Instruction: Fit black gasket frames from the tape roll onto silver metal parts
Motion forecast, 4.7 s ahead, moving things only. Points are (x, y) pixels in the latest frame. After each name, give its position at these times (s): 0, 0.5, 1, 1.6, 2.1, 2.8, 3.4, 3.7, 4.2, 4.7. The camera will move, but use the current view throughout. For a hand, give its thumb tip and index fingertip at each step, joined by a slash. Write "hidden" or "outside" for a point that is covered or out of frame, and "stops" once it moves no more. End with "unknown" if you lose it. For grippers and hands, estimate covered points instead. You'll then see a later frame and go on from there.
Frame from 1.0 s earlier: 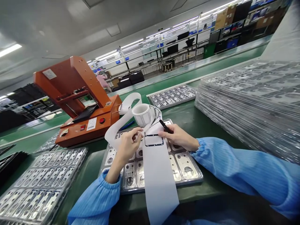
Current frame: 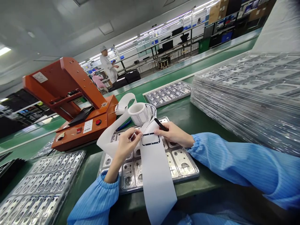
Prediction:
black gasket frame: (150, 139) (149, 140) (152, 143) (141, 138) (165, 164) (163, 164) (167, 164) (172, 165) (189, 162) (190, 166)
silver metal camera plate: (133, 137) (132, 140) (140, 161) (119, 154) (167, 215) (163, 210) (167, 211) (167, 209) (161, 197) (183, 206)
black tweezers: (161, 126) (162, 124) (162, 125) (163, 119) (217, 159) (209, 162) (214, 164) (215, 164) (242, 167) (226, 170)
left hand: (142, 133)/(141, 137) (142, 136)/(141, 139) (147, 151)/(151, 152) (128, 142)/(129, 147) (151, 187)/(154, 183) (152, 193)/(156, 188) (156, 194)/(161, 187) (157, 191)/(161, 184) (146, 184)/(156, 171) (172, 175)/(181, 194)
right hand: (151, 134)/(156, 135) (153, 130)/(159, 134) (155, 131)/(160, 135) (158, 124)/(163, 129) (213, 156)/(203, 161) (202, 159)/(201, 162) (204, 163)/(205, 167) (204, 161)/(204, 167) (225, 161)/(227, 169) (225, 158)/(226, 169)

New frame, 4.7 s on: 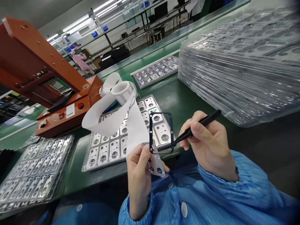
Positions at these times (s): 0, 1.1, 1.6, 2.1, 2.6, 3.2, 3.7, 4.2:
black gasket frame: (161, 133) (162, 128) (162, 132) (154, 141) (155, 126) (152, 144) (152, 151) (151, 150)
silver metal camera plate: (156, 165) (148, 151) (142, 143) (178, 159) (174, 151) (157, 151) (153, 150) (153, 151)
black tweezers: (190, 132) (188, 126) (193, 129) (184, 134) (191, 122) (184, 133) (183, 138) (178, 137)
left hand: (148, 144)/(155, 157) (140, 145)/(146, 142) (151, 145)/(143, 135) (190, 161)/(188, 157) (169, 149)/(185, 157) (149, 142)/(158, 137) (144, 144)/(156, 137) (144, 146)/(158, 141)
right hand: (190, 121)/(191, 131) (185, 118)/(188, 127) (189, 122)/(191, 131) (180, 131)/(183, 135) (181, 121)/(183, 126) (177, 132)/(180, 136) (177, 137)/(180, 139) (173, 138)/(174, 137)

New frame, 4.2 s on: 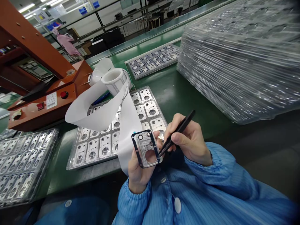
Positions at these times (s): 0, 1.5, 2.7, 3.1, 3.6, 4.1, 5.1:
black gasket frame: (146, 149) (147, 146) (145, 147) (147, 152) (150, 155) (145, 145) (148, 146)
black tweezers: (177, 134) (178, 134) (178, 134) (181, 140) (178, 137) (177, 133) (178, 133)
right hand: (171, 135)/(173, 134) (170, 137)/(173, 137) (169, 137)/(172, 137) (179, 141)/(179, 138) (176, 139)/(176, 137) (169, 137)/(172, 136) (167, 137)/(172, 138)

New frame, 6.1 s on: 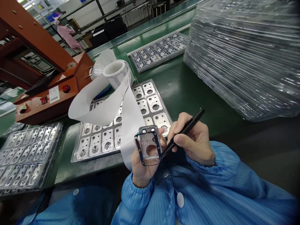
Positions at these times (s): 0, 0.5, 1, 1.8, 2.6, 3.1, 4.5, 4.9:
black gasket frame: (148, 148) (149, 144) (166, 145) (140, 36) (147, 69) (149, 78) (138, 95) (140, 100)
silver metal camera plate: (150, 142) (150, 142) (152, 141) (139, 103) stops
black tweezers: (182, 134) (185, 131) (191, 134) (206, 12) (181, 63) (175, 77) (163, 79) (163, 82)
left hand: (138, 137)/(160, 132) (136, 136)/(158, 132) (139, 133)/(152, 122) (144, 100)/(149, 92) (140, 99)/(145, 90) (140, 96)/(145, 90) (139, 97)/(136, 95) (140, 98)/(138, 96)
right hand: (174, 137)/(178, 135) (175, 133)/(179, 134) (187, 135)/(189, 132) (189, 16)/(188, 30) unknown

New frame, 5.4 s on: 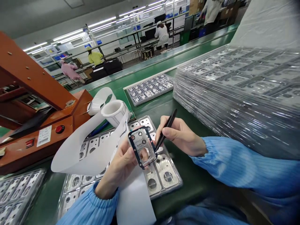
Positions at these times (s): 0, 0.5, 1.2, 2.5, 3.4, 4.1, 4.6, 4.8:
black gasket frame: (142, 148) (142, 154) (141, 153) (142, 153) (142, 153) (141, 146) stops
silver metal camera plate: (142, 147) (140, 152) (141, 152) (140, 151) (140, 152) (116, 147) (112, 149) (115, 164)
left hand: (135, 147)/(146, 136) (132, 154)/(149, 139) (133, 155)/(145, 132) (133, 155)/(145, 136) (134, 158)/(146, 137) (124, 139)/(125, 145) (127, 138)/(127, 143) (133, 149)/(133, 152)
right hand: (161, 130)/(164, 133) (160, 137)/(162, 136) (160, 137)/(162, 137) (160, 137)/(164, 138) (158, 135)/(162, 137) (156, 136)/(161, 135) (154, 139)/(160, 136) (152, 133)/(159, 131)

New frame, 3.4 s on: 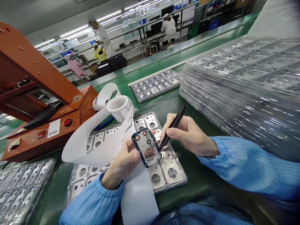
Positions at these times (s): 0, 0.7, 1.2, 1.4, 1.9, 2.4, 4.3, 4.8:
black gasket frame: (147, 148) (146, 141) (145, 140) (145, 142) (144, 143) (154, 149) (140, 127) (147, 130)
silver metal camera plate: (146, 146) (121, 141) (117, 142) (120, 156) (120, 156) (142, 175) (124, 141) (124, 144)
black tweezers: (172, 129) (172, 126) (171, 125) (170, 122) (168, 122) (167, 122) hidden hidden
left hand: (139, 151)/(152, 132) (129, 133)/(130, 139) (132, 133)/(132, 137) (138, 143)/(138, 146) (135, 142)/(136, 147) (150, 156)/(156, 158) (132, 131)/(133, 117) (131, 133)/(134, 119)
right hand: (165, 130)/(168, 132) (163, 130)/(167, 131) (159, 134)/(166, 132) (158, 127)/(165, 127) (159, 122)/(164, 123) (162, 120)/(162, 122) unknown

